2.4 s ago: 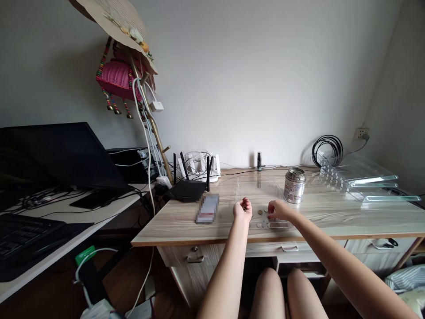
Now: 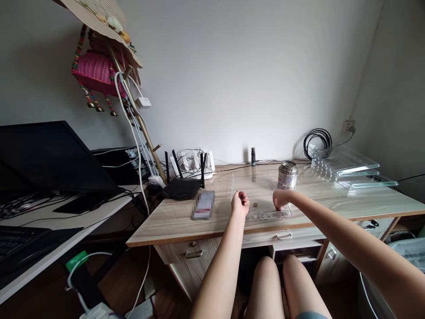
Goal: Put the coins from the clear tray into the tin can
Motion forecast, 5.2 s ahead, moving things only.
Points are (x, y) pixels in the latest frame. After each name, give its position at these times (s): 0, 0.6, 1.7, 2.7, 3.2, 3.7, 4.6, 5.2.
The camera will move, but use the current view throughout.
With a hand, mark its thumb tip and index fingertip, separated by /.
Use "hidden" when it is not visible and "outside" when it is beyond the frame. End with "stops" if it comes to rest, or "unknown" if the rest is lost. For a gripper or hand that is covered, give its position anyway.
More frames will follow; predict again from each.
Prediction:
handful of coins: (242, 199) (242, 199) (242, 200) (255, 194) (251, 180) (250, 180) (252, 178) (251, 183)
left hand: (240, 191)/(241, 194) (240, 192)/(241, 194) (239, 192)/(241, 194) (257, 189)/(256, 186) (256, 176)/(257, 175) (255, 175)/(256, 174) (255, 174)/(256, 171) (254, 179)/(257, 177)
right hand: (281, 213)/(277, 212) (281, 216)/(276, 213) (259, 217)/(254, 214) (278, 167)/(277, 166) (288, 163)/(286, 164) (254, 175)/(254, 177) (261, 169)/(259, 170) (283, 156)/(283, 157)

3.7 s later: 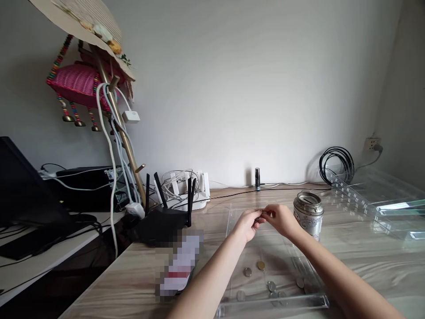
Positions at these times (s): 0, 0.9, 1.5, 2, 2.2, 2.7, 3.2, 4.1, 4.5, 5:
left hand: (263, 213)/(265, 211) (263, 213)/(265, 207) (262, 222)/(266, 217) (265, 211)/(267, 222) (270, 219)/(270, 226) (265, 225)/(270, 223) (267, 219)/(270, 216) (258, 212)/(262, 213) (257, 208)/(266, 215) (260, 207)/(273, 220)
right hand: (262, 215)/(262, 216) (273, 208)/(270, 208) (305, 188)/(304, 189) (281, 199)/(277, 197) (267, 217)/(261, 215) (307, 195)/(308, 194) (272, 218)/(267, 216) (309, 197)/(309, 197) (291, 202)/(288, 200) (288, 202)/(285, 203)

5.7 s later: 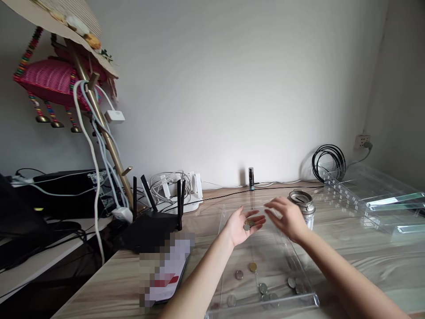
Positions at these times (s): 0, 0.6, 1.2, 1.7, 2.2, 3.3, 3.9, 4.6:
left hand: (245, 206)/(258, 211) (254, 213)/(262, 218) (260, 216)/(259, 220) (255, 211)/(263, 217) (252, 206)/(264, 220) (239, 206)/(253, 208) (254, 207)/(265, 216) (248, 279)/(243, 265)
right hand: (273, 209)/(268, 206) (264, 214)/(262, 217) (290, 194)/(289, 193) (287, 198)/(285, 196) (281, 202)/(279, 200) (289, 196)/(287, 193) (289, 196)/(287, 194) (259, 262)/(255, 255)

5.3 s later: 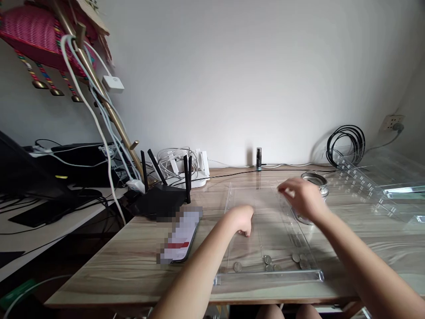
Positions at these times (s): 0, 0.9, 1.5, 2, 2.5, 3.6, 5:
left hand: (247, 237)/(249, 230) (257, 233)/(256, 229) (247, 232)/(251, 230) (248, 223)/(253, 219) (261, 194)/(263, 193) (271, 274)/(281, 269) (258, 225)/(258, 222)
right hand: (286, 193)/(283, 192) (279, 259)/(268, 255) (299, 186)/(298, 186) (282, 191)/(280, 190) (285, 187)/(282, 186) (309, 264)/(296, 255) (316, 275)/(305, 261)

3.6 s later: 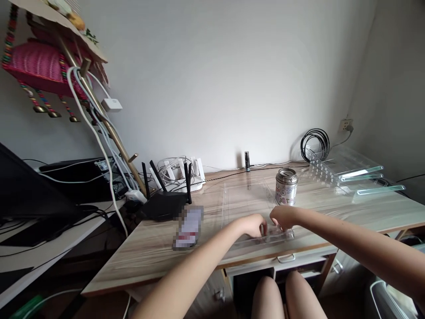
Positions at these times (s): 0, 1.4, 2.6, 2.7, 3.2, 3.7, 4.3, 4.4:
left hand: (260, 241)/(267, 238) (249, 211)/(249, 208) (262, 247)/(252, 244) (260, 248)/(253, 241) (263, 227)/(260, 225) (246, 213)/(247, 218) (215, 218)/(213, 225) (216, 226)/(214, 233)
right hand: (286, 231)/(278, 229) (289, 236)/(283, 230) (276, 241)/(274, 237) (274, 240)/(266, 235) (268, 243)/(260, 240) (253, 222)/(252, 219) (255, 240)/(252, 234) (252, 240)/(248, 236)

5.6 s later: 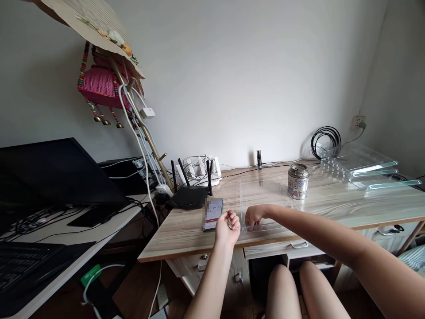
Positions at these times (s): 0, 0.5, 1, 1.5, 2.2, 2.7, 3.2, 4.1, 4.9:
left hand: (231, 212)/(229, 213) (257, 183)/(258, 186) (263, 182)/(262, 186) (267, 183)/(267, 186) (265, 181)/(267, 186) (265, 181)/(267, 186) (264, 181)/(266, 185) (264, 180)/(265, 183) (263, 180)/(263, 181)
right hand: (248, 235)/(247, 230) (263, 181)/(262, 181) (285, 160)/(283, 162) (296, 165)/(297, 167) stops

